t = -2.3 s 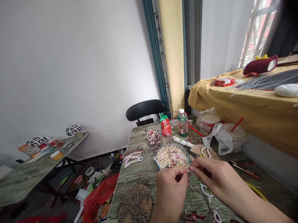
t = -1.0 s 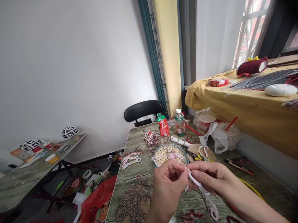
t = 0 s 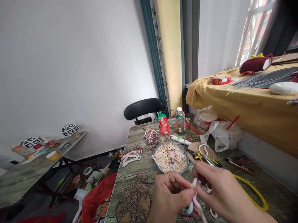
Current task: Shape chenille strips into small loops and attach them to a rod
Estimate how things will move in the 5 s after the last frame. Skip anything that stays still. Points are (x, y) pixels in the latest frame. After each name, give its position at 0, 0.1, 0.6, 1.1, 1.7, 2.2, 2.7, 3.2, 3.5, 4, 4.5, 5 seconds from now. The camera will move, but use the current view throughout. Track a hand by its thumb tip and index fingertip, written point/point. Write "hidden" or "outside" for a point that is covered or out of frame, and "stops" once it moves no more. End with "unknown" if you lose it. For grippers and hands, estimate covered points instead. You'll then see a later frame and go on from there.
pink and blue pastel chenille strip: (194, 197) (197, 191) (187, 184) (185, 178) (185, 174) (186, 183) (194, 194) (190, 193) (191, 191) (182, 179) (179, 176) (179, 170)
left hand: (199, 193)/(192, 191) (199, 199)/(194, 196) (186, 178)/(187, 179) (184, 177)/(187, 180) (181, 172)/(185, 173) (186, 177)/(188, 178) (192, 189)/(191, 189) (193, 186)/(190, 186) (189, 184)/(187, 186) (181, 177)/(179, 178) (178, 177)/(181, 171) (175, 170)/(178, 172)
right hand: (196, 180)/(198, 184) (203, 167)/(201, 170) (185, 183)/(178, 186) (188, 170)/(195, 185) (182, 172)/(185, 179) (183, 180)/(187, 185) (189, 188)/(191, 197) (195, 183)/(193, 187) (202, 163)/(194, 161) unknown

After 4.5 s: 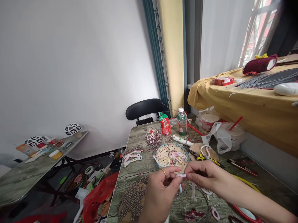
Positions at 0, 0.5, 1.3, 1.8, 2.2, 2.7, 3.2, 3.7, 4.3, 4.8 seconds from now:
pink and blue pastel chenille strip: (182, 177) (181, 171) (184, 172) (188, 177) (194, 184) (197, 195) (192, 192) (190, 178) (187, 170) (186, 166)
left hand: (181, 178)/(183, 172) (177, 171)/(180, 172) (180, 167)/(183, 172) (187, 176)/(189, 175) (190, 177)/(189, 177) (196, 185)/(195, 185) (192, 183)/(193, 182) (192, 179)/(185, 175) (196, 179)/(189, 171) (186, 166)/(183, 168)
right hand: (185, 175)/(187, 185) (182, 170)/(179, 170) (186, 170)/(184, 165) (185, 177)/(190, 183) (191, 175)/(188, 178) (193, 181)/(198, 185) (191, 185)/(184, 184) (194, 173)/(205, 187) (197, 170)/(196, 180) (187, 166)/(188, 173)

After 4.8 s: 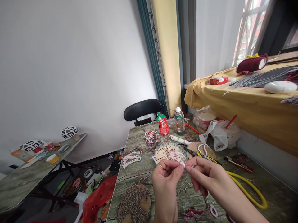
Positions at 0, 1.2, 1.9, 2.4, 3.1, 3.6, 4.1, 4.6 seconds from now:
pink and blue pastel chenille strip: (183, 165) (191, 174) (195, 185) (187, 178) (190, 174) (186, 188) (180, 178) (185, 181)
left hand: (182, 164)/(180, 167) (186, 174)/(191, 175) (190, 174)/(189, 173) (189, 179)/(185, 175) (185, 179)/(185, 175) (183, 179)/(191, 179) (178, 166)/(180, 168) (188, 176)/(185, 173)
right hand: (183, 164)/(185, 171) (188, 178)/(194, 186) (186, 176)/(188, 180) (195, 155)/(191, 156) (201, 158)/(199, 160) (185, 178)/(176, 176) (186, 174)/(190, 186) (188, 166)/(192, 180)

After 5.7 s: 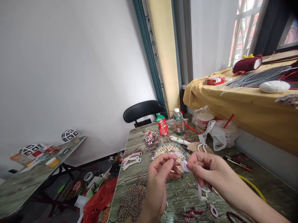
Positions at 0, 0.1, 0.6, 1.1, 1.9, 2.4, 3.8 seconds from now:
pink and blue pastel chenille strip: (184, 167) (184, 166) (189, 172) (187, 173) (183, 172) (184, 182) (185, 170)
left hand: (177, 160)/(179, 160) (181, 162)/(182, 162) (186, 166)/(183, 166) (183, 166)/(180, 165) (182, 170)/(180, 169) (183, 173)/(185, 173) (185, 161)/(185, 170)
right hand: (182, 165)/(189, 172) (181, 166)/(188, 172) (188, 160)/(187, 168) (180, 165)/(181, 171) (183, 163)/(186, 168) (185, 177)/(175, 173) (184, 166)/(188, 172)

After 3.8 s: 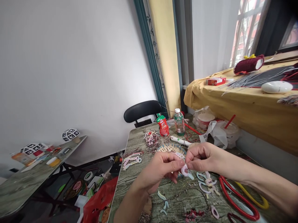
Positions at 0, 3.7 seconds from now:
right hand: (186, 167)/(189, 172) (206, 187)/(189, 170)

